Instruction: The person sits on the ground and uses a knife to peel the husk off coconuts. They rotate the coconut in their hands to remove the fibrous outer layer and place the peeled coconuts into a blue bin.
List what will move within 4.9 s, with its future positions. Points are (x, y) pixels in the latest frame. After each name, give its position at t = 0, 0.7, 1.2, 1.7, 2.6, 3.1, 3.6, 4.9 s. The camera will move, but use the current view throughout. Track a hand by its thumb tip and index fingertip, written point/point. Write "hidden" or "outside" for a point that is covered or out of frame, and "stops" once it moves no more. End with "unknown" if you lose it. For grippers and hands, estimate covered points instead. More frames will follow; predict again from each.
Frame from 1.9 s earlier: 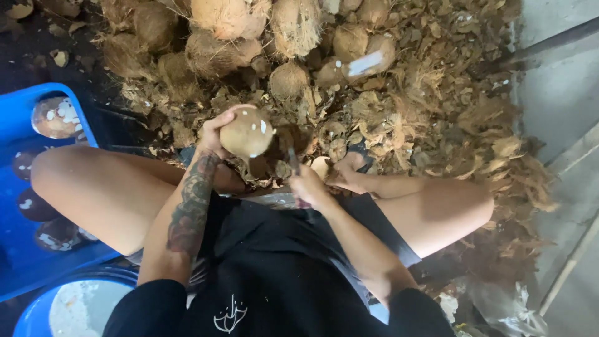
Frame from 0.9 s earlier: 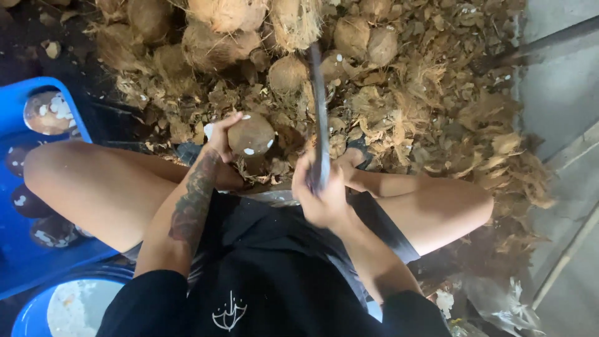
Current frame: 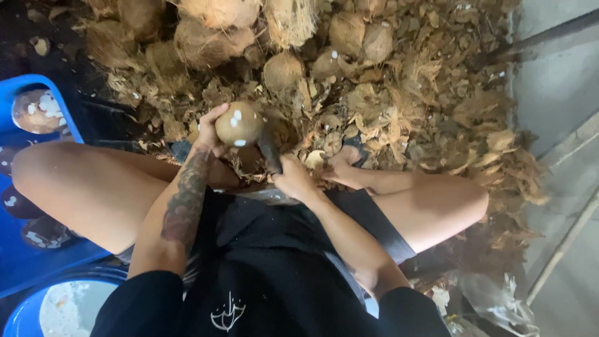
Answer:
curved knife: (268, 147) (273, 142) (275, 152) (335, 134) (275, 149) (316, 171) (300, 117) (304, 113)
right hand: (276, 176)/(277, 167) (273, 176)/(275, 170) (273, 181)/(276, 177) (316, 163)/(305, 147) (278, 174)/(277, 169) (284, 178)/(287, 168) (296, 159)/(292, 161) (290, 167)/(290, 161)

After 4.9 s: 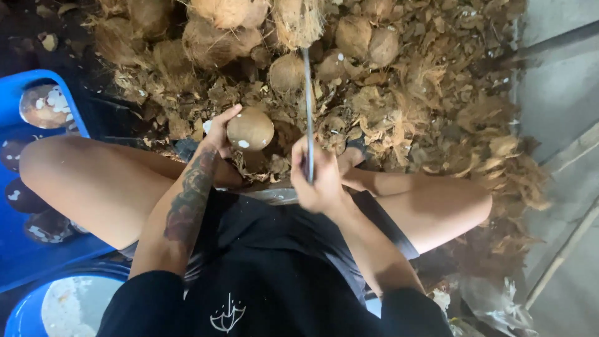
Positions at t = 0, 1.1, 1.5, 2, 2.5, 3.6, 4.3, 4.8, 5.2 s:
curved knife: (309, 117) (292, 133) (277, 143) (267, 157) (309, 181) (306, 159) (264, 147) (300, 171) (303, 121)
left hand: (238, 106)/(251, 112) (240, 110)/(260, 107) (234, 101)/(249, 106) (237, 106)/(254, 110) (240, 105)/(255, 112) (232, 96)/(250, 105) (235, 99)/(251, 109) (233, 97)/(250, 103) (229, 92)/(247, 95)
right hand: (293, 170)/(293, 164) (290, 162)/(291, 159) (277, 171)/(277, 168) (279, 179)/(279, 170) (283, 186)/(285, 177) (292, 175)/(290, 177) (276, 187)/(285, 170) (283, 179)/(286, 171) (295, 157)/(298, 148)

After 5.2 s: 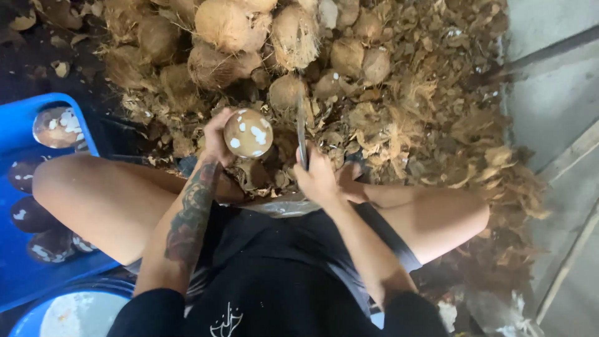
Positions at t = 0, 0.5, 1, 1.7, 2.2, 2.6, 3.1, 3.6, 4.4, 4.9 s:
peeled brown coconut with white spots: (248, 134) (246, 132) (242, 127) (243, 129) (252, 139) (254, 146) (248, 127) (242, 122) (256, 140) (253, 134)
curved knife: (302, 131) (290, 144) (282, 158) (291, 141) (274, 148) (308, 171) (294, 127) (262, 146) (304, 159) (298, 123)
left hand: (230, 106)/(248, 109) (230, 106)/(254, 114) (224, 110)/(242, 110) (217, 109)/(243, 105) (239, 115)/(250, 117) (243, 122)/(252, 128) (231, 108)/(246, 106) (226, 101)/(244, 105) (245, 115)/(257, 123) (239, 112)/(255, 113)
right hand: (296, 166)/(298, 157) (290, 176)/(294, 166) (279, 178)/(279, 178) (287, 168)/(292, 174) (282, 179)/(282, 173) (285, 182)/(286, 182) (289, 177)/(294, 158) (274, 183)/(274, 171) (287, 172)/(287, 173) (294, 168)/(294, 158)

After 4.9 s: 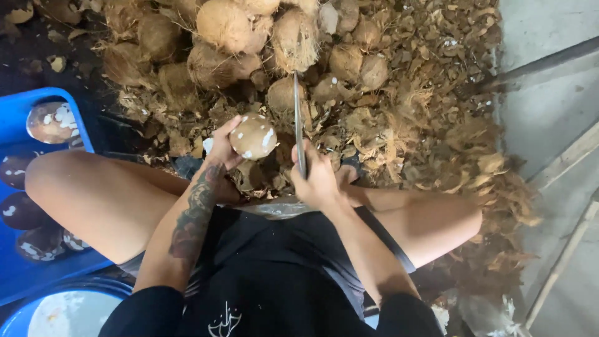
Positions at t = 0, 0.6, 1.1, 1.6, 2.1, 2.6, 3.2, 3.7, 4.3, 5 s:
peeled brown coconut with white spots: (253, 137) (248, 137) (249, 134) (250, 136) (248, 138) (248, 141) (249, 143) (247, 139) (248, 150) (163, 62)
curved knife: (299, 126) (309, 122) (302, 127) (298, 160) (266, 155) (289, 163) (289, 175) (297, 127) (311, 121) (213, 175)
left hand: (240, 115)/(255, 116) (235, 117)/(250, 119) (220, 108)/(251, 106) (234, 115)/(253, 109) (240, 118)/(249, 125) (237, 121)/(250, 126) (239, 121)/(251, 128) (234, 120)/(251, 123) (238, 127)/(250, 132) (104, 54)/(143, 39)
right hand: (294, 171)/(293, 162) (304, 165)/(302, 161) (297, 156)/(295, 161) (290, 174)/(291, 178) (287, 186)/(281, 172) (282, 177)/(281, 170) (282, 188)/(284, 175) (291, 168)/(290, 166) (300, 151)/(311, 136) (158, 88)/(173, 28)

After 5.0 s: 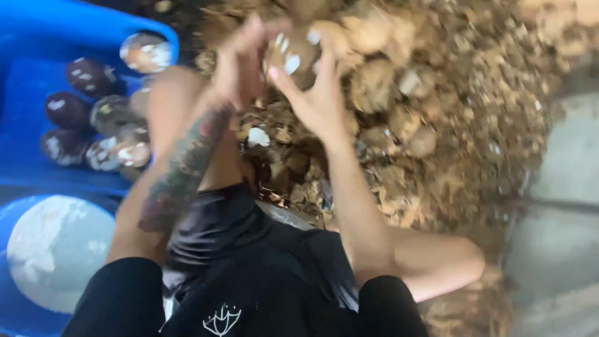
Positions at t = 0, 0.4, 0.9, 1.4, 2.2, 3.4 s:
peeled brown coconut with white spots: (292, 54) (100, 48) (125, 74) hidden hidden hidden
curved knife: (325, 187) (325, 187) (325, 187) (325, 187) (341, 158) (371, 148)
left hand: (253, 26)/(285, 30) outside/(71, 15) (38, 56)/(91, 58) outside (286, 145)/(282, 142) (332, 119)/(327, 106)
right hand: (276, 73)/(316, 34) (115, 87)/(84, 14) (147, 75)/(124, 51) (346, 4)/(348, 4) (324, 190)/(341, 180) (343, 162)/(345, 164)

